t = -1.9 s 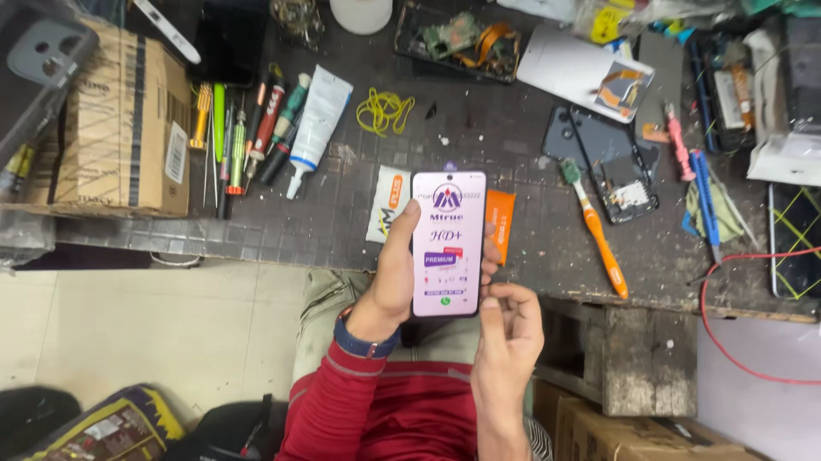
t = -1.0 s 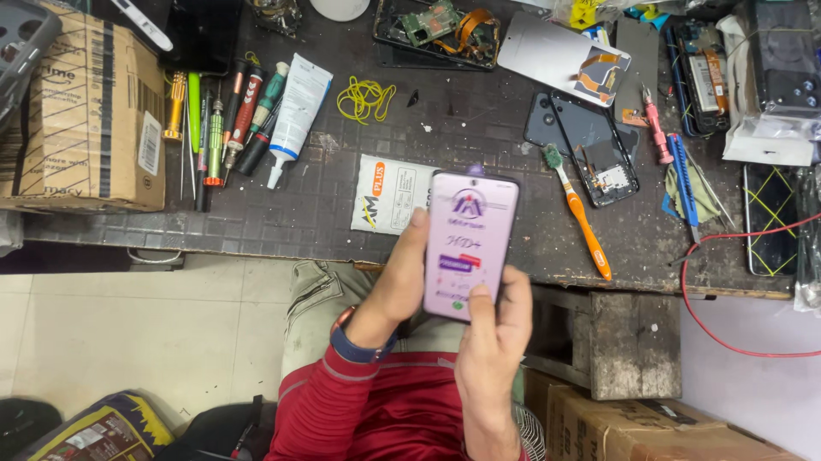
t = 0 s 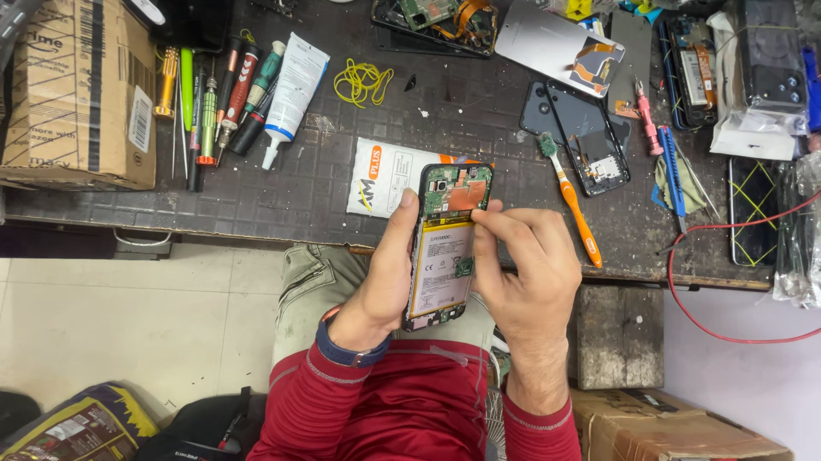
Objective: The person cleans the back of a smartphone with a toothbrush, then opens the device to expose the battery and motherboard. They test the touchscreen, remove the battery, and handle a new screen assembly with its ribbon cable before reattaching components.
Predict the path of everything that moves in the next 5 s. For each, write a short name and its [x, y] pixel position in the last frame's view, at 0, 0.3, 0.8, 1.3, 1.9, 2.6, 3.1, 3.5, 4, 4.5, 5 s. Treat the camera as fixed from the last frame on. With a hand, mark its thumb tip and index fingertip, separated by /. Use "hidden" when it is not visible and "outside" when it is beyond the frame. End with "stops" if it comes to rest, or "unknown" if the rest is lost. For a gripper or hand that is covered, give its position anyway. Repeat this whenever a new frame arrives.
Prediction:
smartphone chassis with exposed motherboard: [446, 246] [449, 246] [452, 232] [439, 224] [443, 227] [404, 207] [358, 195] [369, 191] [391, 211] [425, 249] [440, 251]
white phone battery with yellow edges: [443, 268] [441, 269] [444, 261] [438, 251] [443, 255] [495, 254] [427, 90] [376, 75] [378, 85] stops
left hand: [404, 195]/[481, 193] [409, 190]/[484, 210] [409, 175]/[488, 185] [398, 182]/[469, 171] [393, 183]/[473, 177] [349, 152]/[438, 155] [286, 157]/[387, 137] [310, 155]/[388, 133] [344, 163]/[403, 147] [388, 205]/[440, 185] [408, 201]/[467, 202]
right hand: [482, 226]/[484, 212] [481, 223]/[492, 210] [507, 208]/[524, 198] [459, 244]/[479, 235] [477, 255]/[475, 247] [555, 254]/[531, 264] [474, 73]/[454, 85] [398, 59]/[402, 69] [416, 175]/[421, 163] [438, 225]/[444, 217] [446, 225]/[458, 214]

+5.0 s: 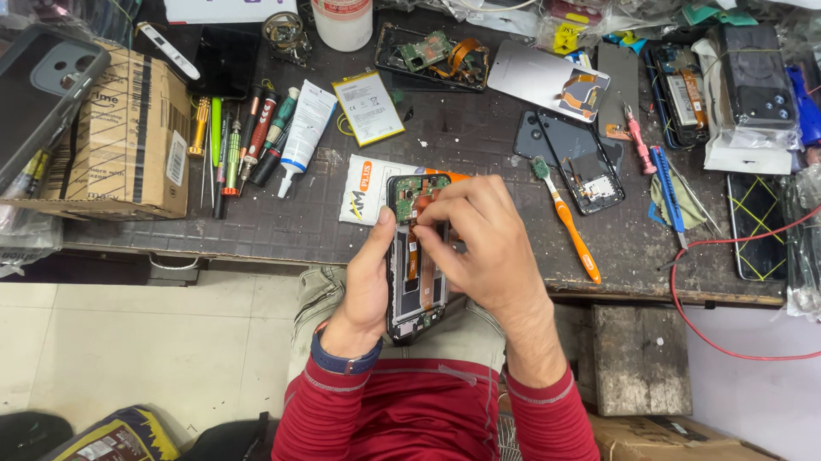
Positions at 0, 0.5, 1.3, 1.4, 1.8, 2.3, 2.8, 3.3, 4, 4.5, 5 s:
smartphone chassis with exposed motherboard: [417, 257] [417, 250] [416, 205] [417, 207] [432, 206] [477, 194] [486, 188] [500, 185] [479, 214] [439, 155] [414, 141]
phone screen assembly with orange ribbon cable: hidden hidden [369, 183] [371, 185] [390, 209] [385, 205] [378, 187] [377, 181] [361, 179] [284, 169] [320, 183]
red protective film: hidden hidden hidden hidden [408, 248] [410, 241] [410, 222] [410, 217] [399, 211] [343, 187] [387, 196]
left hand: [383, 206]/[443, 205] [383, 204]/[438, 202] [381, 188]/[421, 180] [385, 190]/[422, 182] [381, 193]/[413, 175] [366, 174]/[411, 160] [360, 158]/[397, 144] [379, 157]/[393, 139] [359, 152]/[374, 133] [264, 149]/[273, 106] [316, 163]/[317, 125]
right hand: [422, 230]/[431, 217] [430, 221]/[436, 207] [405, 272]/[445, 211] [404, 276]/[443, 210] [431, 268]/[457, 209] [467, 258]/[480, 190] [497, 262]/[489, 198] [474, 259]/[527, 195] [471, 299]/[539, 234] [448, 205]/[491, 145] [448, 218]/[488, 156]

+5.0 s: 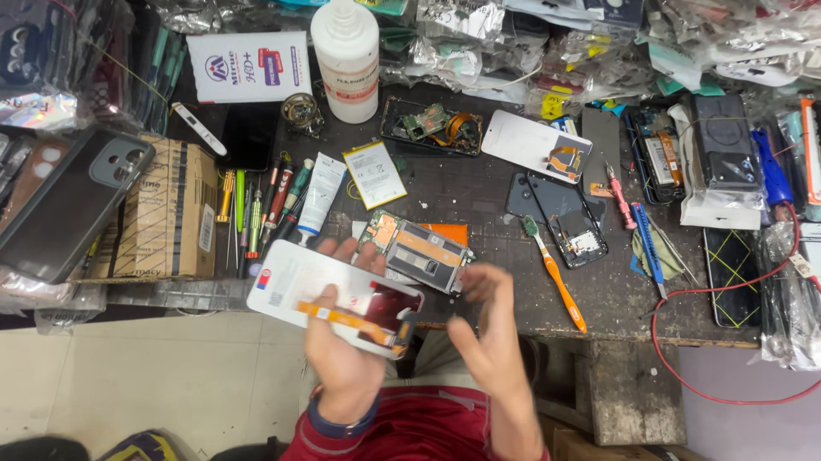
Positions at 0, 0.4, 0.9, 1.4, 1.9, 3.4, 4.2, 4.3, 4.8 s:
phone screen assembly with orange ribbon cable: [335, 298] [389, 318] [441, 377] [455, 427] [442, 432] [423, 453] outside outside outside
red protective film: [390, 306] [446, 319] [475, 327] [461, 371] [449, 379] [440, 377] [439, 392] [439, 394] [465, 420]
left hand: [332, 288]/[331, 245] [402, 313]/[388, 265] [372, 392]/[423, 352] [455, 404]/[475, 387] [438, 415]/[464, 380] [385, 391]/[468, 442] [394, 401]/[466, 445] [392, 403]/[468, 452] [414, 406]/[484, 418]
right hand: [440, 321]/[473, 264] [440, 344]/[476, 295] [496, 320]/[493, 304] [493, 346]/[471, 338] [489, 349]/[488, 357] [422, 419]/[439, 403] [444, 422]/[472, 407] [456, 418]/[490, 401] [497, 412]/[538, 413]

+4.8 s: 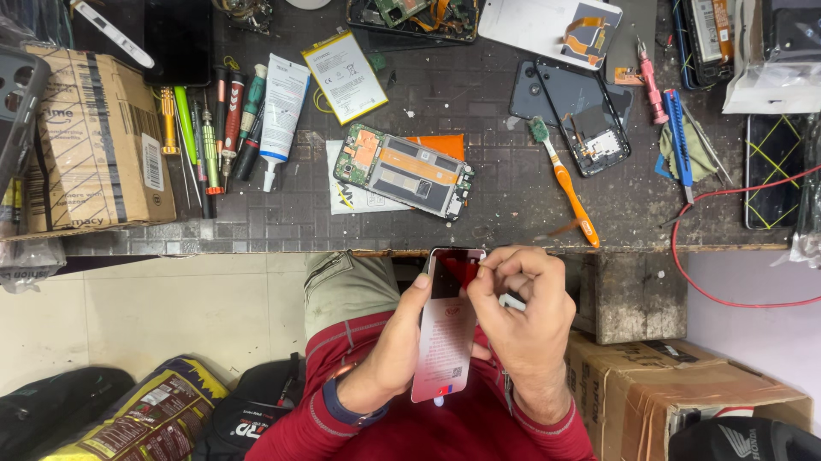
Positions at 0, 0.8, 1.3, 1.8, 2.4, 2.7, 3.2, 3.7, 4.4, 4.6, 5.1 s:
phone screen assembly with orange ribbon cable: [448, 325] [431, 324] [432, 334] [442, 327] [453, 340] [448, 369] [448, 422] [446, 420] [444, 421] [442, 422] [432, 422]
red protective film: [457, 274] [488, 253] [616, 222] [624, 195] stops
left hand: [420, 276]/[476, 283] [387, 272]/[454, 257] [423, 294]/[461, 270] [432, 280]/[476, 267] [430, 288]/[485, 288] [408, 306]/[478, 313] [425, 349]/[484, 341] [441, 358]/[478, 332] [443, 362]/[473, 332] [442, 366]/[472, 335] [426, 328]/[455, 339]
right hand: [482, 270]/[511, 266] [529, 271]/[567, 266] [649, 239]/[688, 256] [621, 225]/[629, 230] [478, 307]/[490, 255] [490, 312]/[489, 264] [482, 343]/[478, 314] [494, 324]/[536, 316] [493, 329]/[503, 311] [496, 331]/[506, 319] [479, 328]/[486, 321]

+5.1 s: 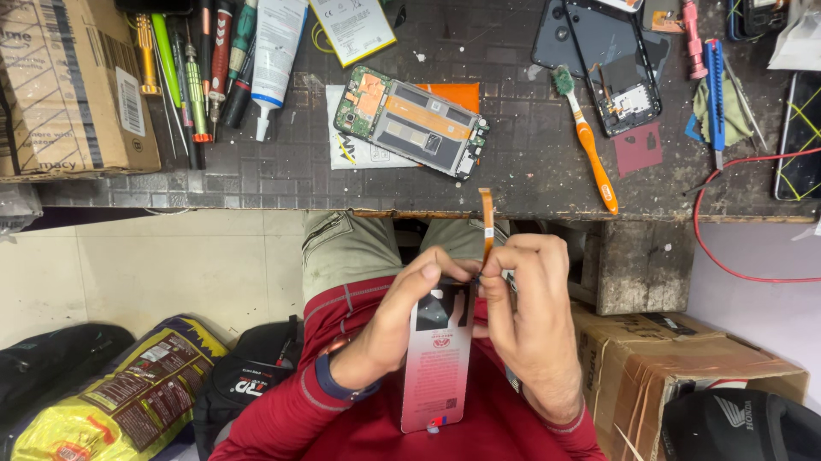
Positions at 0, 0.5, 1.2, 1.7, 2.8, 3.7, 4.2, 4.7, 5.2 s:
phone screen assembly with orange ribbon cable: [437, 356] [444, 347] [435, 347] [444, 348] [435, 341] stops
blue adhesive liner strip: hidden hidden [457, 285] [467, 265] [449, 261] [441, 270] [434, 275] [445, 262] [561, 145]
left hand: [434, 268]/[462, 281] [458, 264]/[471, 275] [425, 244]/[443, 256] [437, 272]/[475, 263] [421, 261]/[455, 255] [420, 258]/[462, 251] [418, 262]/[456, 253] [415, 253]/[458, 250] [424, 251]/[485, 258]
right hand: [487, 269]/[495, 261] [467, 278]/[475, 270] [466, 291]/[473, 289] [485, 262]/[490, 261] [454, 270]/[467, 250] [453, 278]/[458, 267] [447, 282]/[457, 268] [471, 256]/[490, 230] [593, 140]/[601, 139]

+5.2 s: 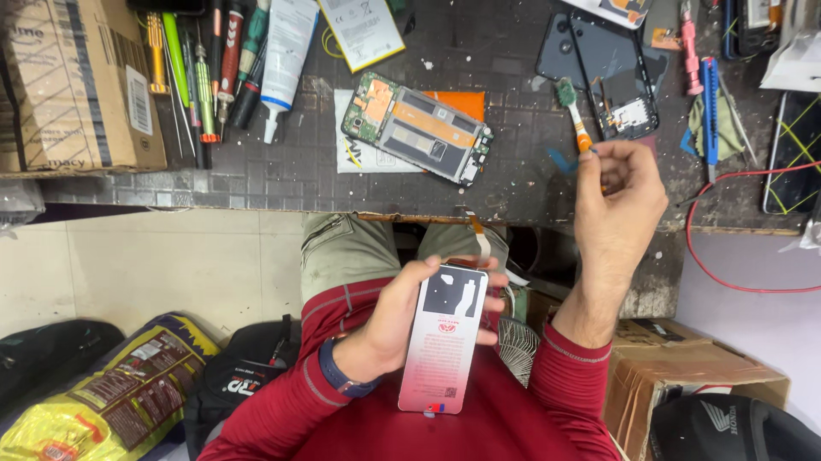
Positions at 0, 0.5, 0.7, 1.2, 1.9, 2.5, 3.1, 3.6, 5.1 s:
phone screen assembly with orange ribbon cable: [443, 339] [442, 294] [464, 270] [473, 268] [463, 275] [454, 274] [451, 285] [451, 291] [450, 294]
blue adhesive liner strip: [563, 163] [692, 173] [700, 156] stops
left hand: [437, 256]/[491, 263] [411, 213]/[484, 217] [430, 179]/[511, 187] [446, 178]/[518, 190] [439, 185]/[514, 197] [431, 187]/[502, 195] [431, 193]/[503, 203] [430, 203]/[503, 213] [454, 236]/[494, 219]
right hand: [590, 158]/[597, 157] [727, 187]/[738, 164] [694, 175]/[715, 153] [515, 198]/[535, 181] [500, 214]/[523, 201] [492, 214]/[515, 201] [490, 226]/[502, 216] [491, 236]/[499, 227] [466, 264]/[475, 247]

